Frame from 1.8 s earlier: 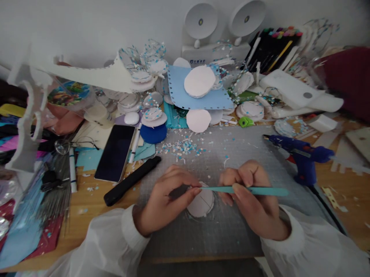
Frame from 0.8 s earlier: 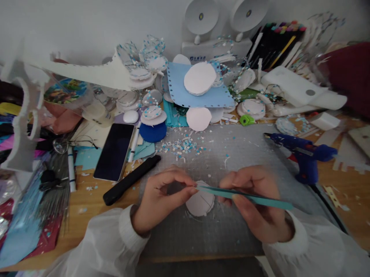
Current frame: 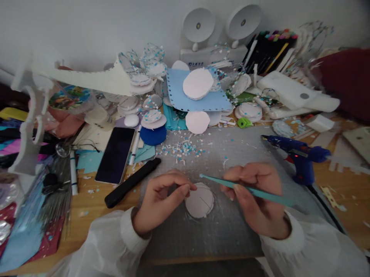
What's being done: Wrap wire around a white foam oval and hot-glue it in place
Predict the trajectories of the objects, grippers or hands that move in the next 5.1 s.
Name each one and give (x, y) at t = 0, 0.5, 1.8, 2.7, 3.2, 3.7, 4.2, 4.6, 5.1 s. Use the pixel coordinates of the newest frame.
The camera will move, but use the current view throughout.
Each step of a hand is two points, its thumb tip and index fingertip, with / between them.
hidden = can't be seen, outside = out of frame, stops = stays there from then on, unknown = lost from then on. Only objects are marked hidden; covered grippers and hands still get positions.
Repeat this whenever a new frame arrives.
teal tweezers: (247, 190) (200, 222) (174, 217) (183, 226) (182, 224) (181, 223) (182, 223) (180, 219) (177, 194)
blue hot glue gun: (299, 153) (299, 153) (302, 142) (249, 165) (246, 167) (245, 168) (245, 168) (291, 157) (246, 142)
tiny light blue foam piece: (201, 175) hidden hidden (190, 186) (192, 185) (191, 184) (191, 184) (186, 177) hidden
left hand: (191, 184)/(198, 191) (188, 190)/(177, 214) (180, 180)/(181, 202) (194, 198)/(193, 225) (192, 198)/(192, 225) (192, 198)/(192, 227) (191, 198)/(193, 225) (185, 191)/(189, 214) (179, 182)/(184, 196)
right hand: (235, 184)/(242, 179) (195, 221)/(189, 231) (272, 156)/(295, 159) (233, 176)/(242, 184) (231, 176)/(236, 181) (232, 175)/(236, 181) (230, 174)/(235, 180) (256, 161)/(265, 169) (228, 160)/(237, 157)

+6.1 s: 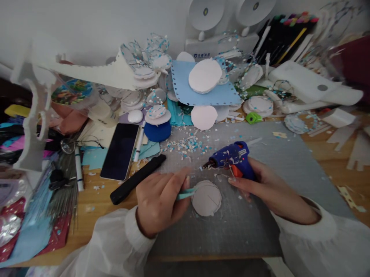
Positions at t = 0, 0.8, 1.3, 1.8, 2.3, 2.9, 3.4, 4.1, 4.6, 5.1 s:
teal tweezers: (182, 195) (173, 177) (172, 172) (188, 179) (189, 180) (189, 181) (188, 182) (185, 175) hidden hidden
blue hot glue gun: (234, 156) (277, 160) (290, 177) (283, 178) (281, 180) (279, 183) (278, 183) (279, 174) (309, 146) (313, 153)
tiny light blue foam piece: hidden hidden hidden (201, 167) (203, 169) (201, 170) (201, 171) (193, 163) hidden hidden
left hand: (186, 184)/(191, 171) (179, 175)/(178, 181) (184, 166)/(178, 180) (192, 182)/(200, 181) (195, 184)/(195, 195) (195, 183)/(197, 193) (194, 184)/(198, 193) (189, 173)/(193, 191) (195, 181)/(196, 199) (200, 210)/(204, 233)
right hand: (226, 177)/(232, 174) (247, 167)/(260, 178) (247, 175)/(263, 171) (246, 175)/(264, 167) unknown

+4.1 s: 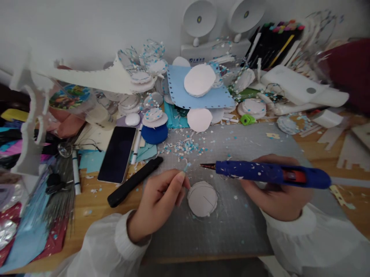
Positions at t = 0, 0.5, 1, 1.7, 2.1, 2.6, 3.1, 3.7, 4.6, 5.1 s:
teal tweezers: (180, 177) hidden hidden (215, 269) (282, 165) (286, 151) (263, 166) (250, 175) stops
blue hot glue gun: (269, 174) (299, 146) (304, 153) stops
white foam oval with wire: (202, 199) (202, 199) (202, 199) (202, 199) (202, 199) (198, 188) (191, 181) (197, 189) (197, 191) (197, 192)
tiny light blue foam piece: (188, 165) hidden hidden hidden hidden (238, 159) (222, 182) (215, 194) (212, 196) (212, 196)
left hand: (184, 175)/(189, 192) (189, 182)/(191, 199) (192, 210)/(198, 232) (228, 208)/(241, 226) (217, 223)/(215, 188) (208, 211)/(202, 173) (196, 209)/(192, 164) (201, 218)/(202, 175) (202, 221)/(203, 176) (197, 222)/(202, 177)
right hand: (240, 171)/(251, 167) (284, 155)/(289, 147) (306, 183)/(321, 182) (238, 267)/(213, 246) (248, 162)/(256, 163) (274, 148)/(283, 152) (254, 165)/(259, 167) (242, 173)/(247, 174) (238, 180)/(243, 176) (242, 180)/(241, 174)

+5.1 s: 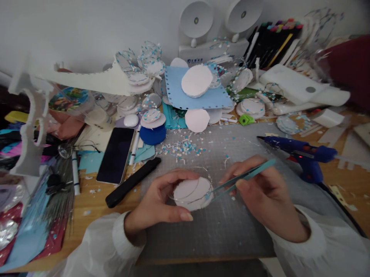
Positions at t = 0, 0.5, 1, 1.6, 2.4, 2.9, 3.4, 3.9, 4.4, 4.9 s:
teal tweezers: (242, 178) (242, 181) (248, 180) (241, 185) (241, 187) (246, 175) (238, 187) (239, 188) (240, 189) (241, 186)
white foam oval with wire: (193, 193) (193, 195) (193, 193) (188, 191) (187, 195) (186, 197) (190, 200) stops
tiny light blue foam piece: (207, 197) (207, 199) (206, 199) (200, 195) (199, 200) (198, 208) (206, 209) stops
left hand: (191, 224)/(198, 179) (190, 224)/(198, 179) (190, 222)/(198, 179) (179, 199)/(196, 179) (175, 207)/(197, 182) (178, 228)/(195, 182) (190, 240)/(200, 185) (187, 238)/(198, 185) (188, 237)/(198, 184) (187, 241)/(199, 184)
right hand: (236, 182)/(236, 175) (238, 187)/(237, 180) (239, 190)/(238, 183) (235, 192)/(235, 185) (236, 197)/(236, 186) (247, 175)/(249, 174) (238, 188)/(239, 184) (238, 192)/(238, 189) (239, 193)/(237, 191) (241, 190)/(241, 186)

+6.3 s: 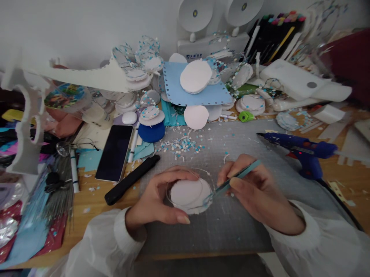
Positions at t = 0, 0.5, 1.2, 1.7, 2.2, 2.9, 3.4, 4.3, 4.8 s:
teal tweezers: (234, 179) (247, 191) (245, 209) (254, 205) (253, 148) (232, 142) (221, 145) (218, 142) (212, 143)
white foam oval with wire: (191, 195) (186, 191) (185, 190) (187, 193) (191, 202) (186, 192) (189, 192) (188, 188) (188, 188)
tiny light blue foam piece: (206, 201) (198, 196) (196, 195) (199, 200) (207, 209) hidden hidden (200, 192) (200, 192)
left hand: (188, 232)/(198, 180) (178, 207)/(195, 179) (176, 200)/(195, 178) (180, 214)/(196, 180) (198, 242)/(194, 182) (192, 222)/(190, 172) (200, 210)/(197, 173) (172, 173)/(181, 169) (172, 168)/(179, 173)
right hand: (233, 179)/(234, 180) (245, 200)/(245, 189) (235, 215)/(237, 206) (246, 212)/(247, 200) (251, 144)/(252, 145) (218, 148)/(226, 141) (210, 144)/(215, 145) (206, 141)/(211, 143) (201, 144)/(205, 143)

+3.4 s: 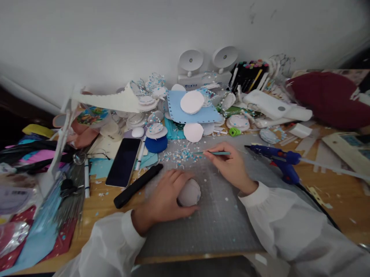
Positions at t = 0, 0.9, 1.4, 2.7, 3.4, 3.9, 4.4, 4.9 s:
teal tweezers: (214, 153) (212, 151) (208, 153) (203, 168) (208, 169) (208, 172) (209, 171) (212, 180)
left hand: (199, 210)/(196, 178) (175, 176)/(183, 173) (175, 172)/(181, 177) (180, 177)/(181, 176) (180, 178)/(182, 180) (181, 180)/(183, 183) (182, 181)/(184, 182) (182, 183)/(184, 187)
right hand: (205, 153)/(209, 154) (203, 151)/(206, 152) (198, 153)/(202, 153) (199, 170)/(207, 169) (204, 172)/(211, 168) (202, 175)/(209, 173) (202, 172)/(210, 171) (206, 180)/(206, 184)

